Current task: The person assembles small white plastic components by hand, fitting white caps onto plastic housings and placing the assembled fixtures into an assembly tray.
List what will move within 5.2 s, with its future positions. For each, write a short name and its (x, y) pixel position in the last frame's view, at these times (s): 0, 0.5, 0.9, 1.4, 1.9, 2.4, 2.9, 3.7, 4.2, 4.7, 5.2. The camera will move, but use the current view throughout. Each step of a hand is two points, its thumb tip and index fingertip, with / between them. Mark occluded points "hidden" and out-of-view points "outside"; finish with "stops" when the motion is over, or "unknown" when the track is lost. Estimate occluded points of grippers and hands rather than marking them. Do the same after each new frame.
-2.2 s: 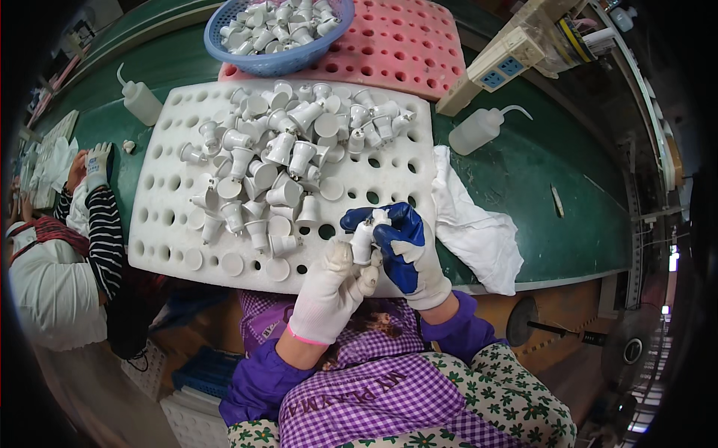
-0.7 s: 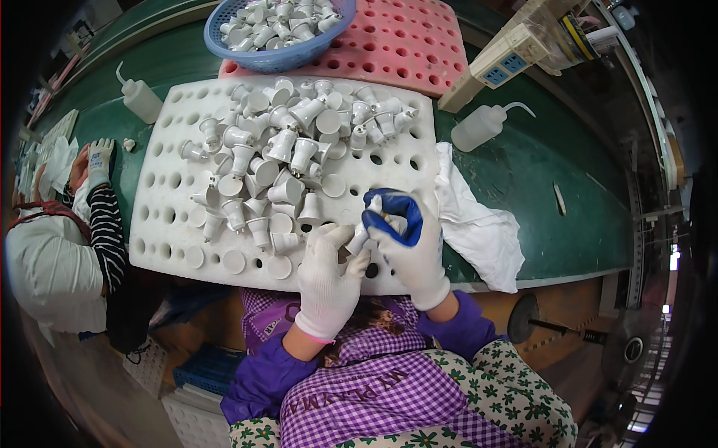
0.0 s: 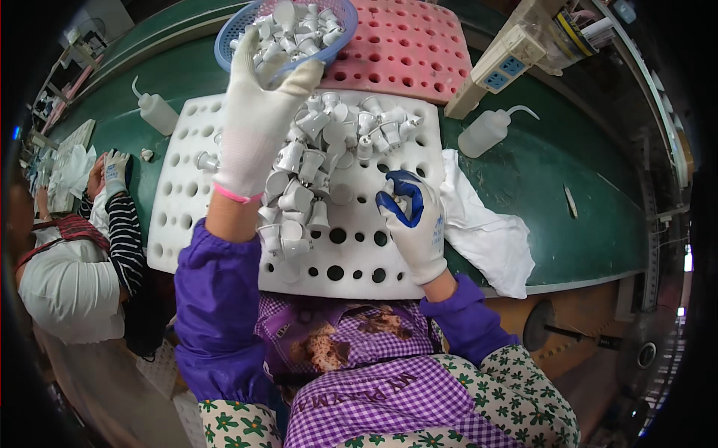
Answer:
small white and yellow wrapped tool: (398, 199) (395, 201) (382, 199) stops
white plastic lamp housing: (288, 272) (291, 272) (293, 272) (330, 255) (352, 256) (350, 254) (348, 258) (346, 255) (341, 259) (337, 251) (333, 266)
left hand: (314, 75)/(274, 46) (295, 276)/(277, 261) (305, 278)/(287, 264) (344, 259)/(324, 245) (349, 271)/(354, 246) (353, 262)/(353, 243) (352, 239)/(347, 244) (345, 242)/(350, 245) (354, 260)/(352, 250) (346, 251)/(352, 238) (335, 255)/(344, 246)
right hand: (384, 199)/(397, 182) (381, 204)/(394, 186) (381, 207)/(390, 182) (352, 262)/(335, 236) (360, 271)/(345, 249) (359, 271)/(341, 245) (352, 275)/(342, 239) (352, 277)/(337, 239) (351, 277)/(335, 250) (347, 262)/(339, 250) (343, 279)/(337, 254)

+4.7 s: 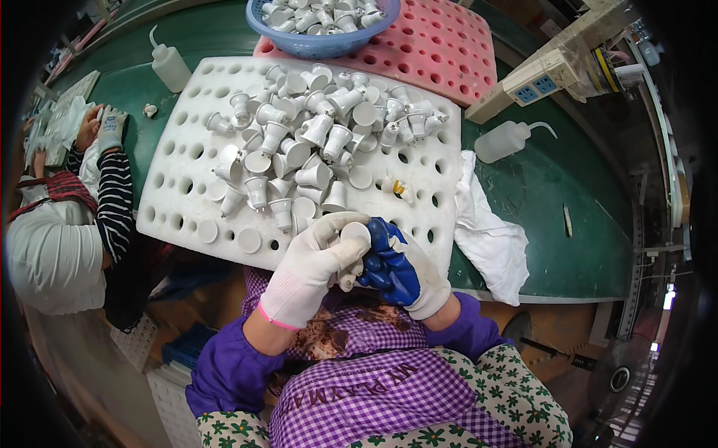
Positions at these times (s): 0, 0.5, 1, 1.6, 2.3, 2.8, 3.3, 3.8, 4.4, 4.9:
white plastic lamp housing: (356, 237) (350, 252) (351, 254) (348, 251) (361, 242) (355, 250) (350, 241) (350, 247) (348, 239) (341, 234)
left hand: (363, 238)/(366, 225) (351, 242)/(358, 233) (337, 242)/(357, 236) (364, 255)/(356, 241) (374, 255)/(359, 232) (362, 252)/(357, 237) (360, 251)/(347, 228) (315, 217)/(342, 236) (327, 240)/(345, 229) (344, 254)/(321, 221)
right hand: (361, 250)/(351, 236) (353, 268)/(347, 241) (373, 239)/(354, 240) (370, 244)/(350, 240) (375, 221)/(346, 228) (370, 222)/(347, 230) (367, 232)/(353, 223) (346, 254)/(349, 224) (357, 261)/(350, 221) (356, 247)/(345, 216)

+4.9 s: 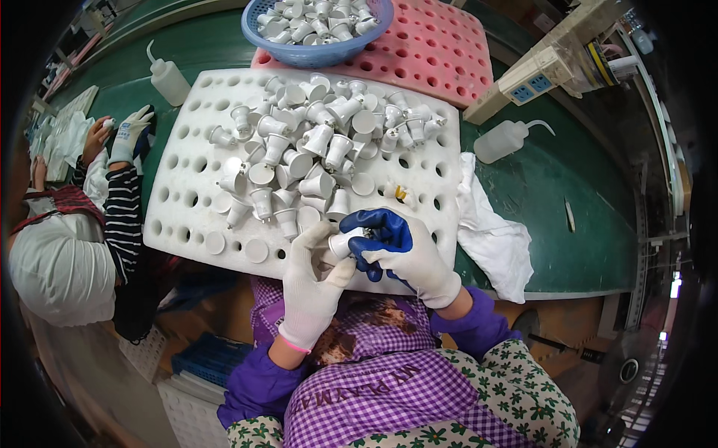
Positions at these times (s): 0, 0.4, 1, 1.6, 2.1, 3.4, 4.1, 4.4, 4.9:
white plastic lamp housing: hidden (318, 236) (322, 252) (340, 263) (345, 266) (335, 259) (349, 246) (346, 251) (354, 263)
left hand: (351, 262)/(327, 230) (319, 259)/(298, 229) (325, 265)/(323, 243) (347, 277)/(311, 230) (321, 264)/(346, 262) (332, 268)/(327, 242) (357, 274)/(332, 232) (363, 267)/(338, 232) (349, 235)/(349, 248)
right hand: (362, 254)/(351, 223) (361, 142)/(352, 99) (350, 260)/(339, 228) (342, 283)/(334, 237) (343, 286)/(333, 250) (352, 275)/(339, 239) (367, 232)/(337, 234) (365, 236)/(338, 234) (367, 247)/(348, 238)

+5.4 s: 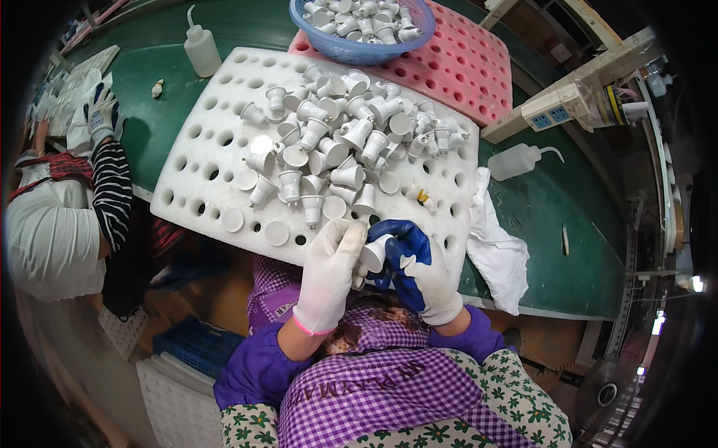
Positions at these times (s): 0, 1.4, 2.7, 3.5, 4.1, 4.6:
white plastic lamp housing: (312, 209) (336, 207) (370, 237) (365, 242) (363, 234) (371, 225)
left hand: (357, 221)/(366, 239) (335, 222)/(330, 203) (349, 236)/(360, 227) (352, 244)/(361, 232) (380, 261)/(358, 217) (371, 251)/(368, 215)
right hand: (393, 243)/(378, 233) (370, 247)/(365, 205) (371, 259)/(364, 221) (377, 263)/(366, 226) (382, 231)/(360, 220) (386, 232)/(363, 213)

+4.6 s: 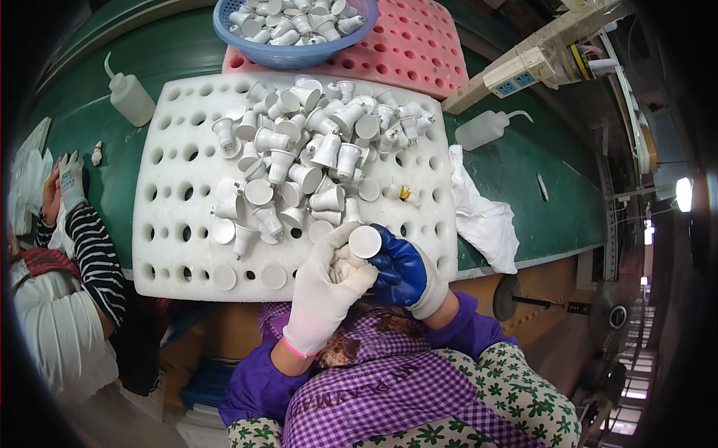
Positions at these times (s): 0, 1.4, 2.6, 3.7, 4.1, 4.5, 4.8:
white plastic lamp housing: (365, 242) (376, 267) (366, 279) (358, 277) (357, 277) (351, 283) (348, 282)
left hand: (374, 269)/(358, 230) (373, 265)/(383, 257) (352, 272)/(355, 262) (356, 275)/(352, 260) (344, 275)/(344, 259) (347, 282)/(342, 267) (355, 284)/(347, 269)
right hand: (379, 241)/(350, 228) (363, 290)/(359, 226) (355, 299)/(346, 242) (349, 294)/(346, 234) (346, 294)/(346, 233) (345, 302)/(337, 242) (347, 305)/(337, 243)

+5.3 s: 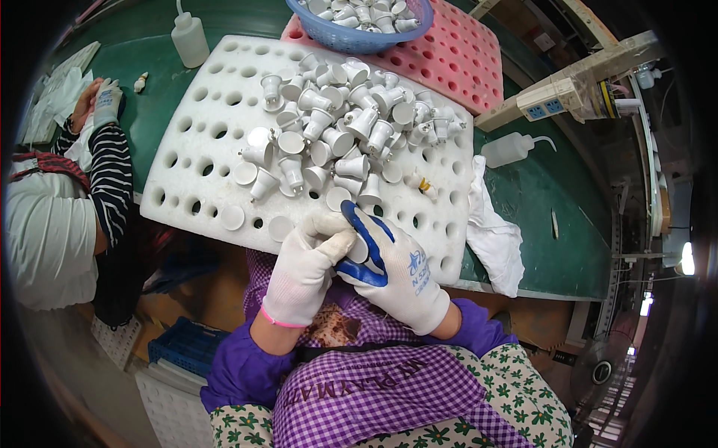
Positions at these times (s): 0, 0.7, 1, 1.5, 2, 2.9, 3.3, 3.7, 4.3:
white plastic lamp housing: (356, 249) (353, 249) (352, 249) (346, 254) (351, 239) (368, 227) (365, 229) (359, 239) (358, 233)
left hand: (346, 234)/(347, 223) (349, 237)/(350, 228) (345, 239)/(345, 229) (357, 255)/(349, 244) (335, 228)/(342, 224) (375, 248)/(361, 215) (341, 229)/(358, 217) (343, 227)/(354, 222) (342, 227)/(358, 215)
right hand: (343, 269)/(354, 202) (340, 268)/(348, 206) (339, 270)/(346, 209) (343, 277)/(340, 216) (342, 265)/(349, 199) (353, 260)/(349, 202) (348, 259)/(347, 202) (344, 262)/(343, 205) (346, 255)/(356, 193)

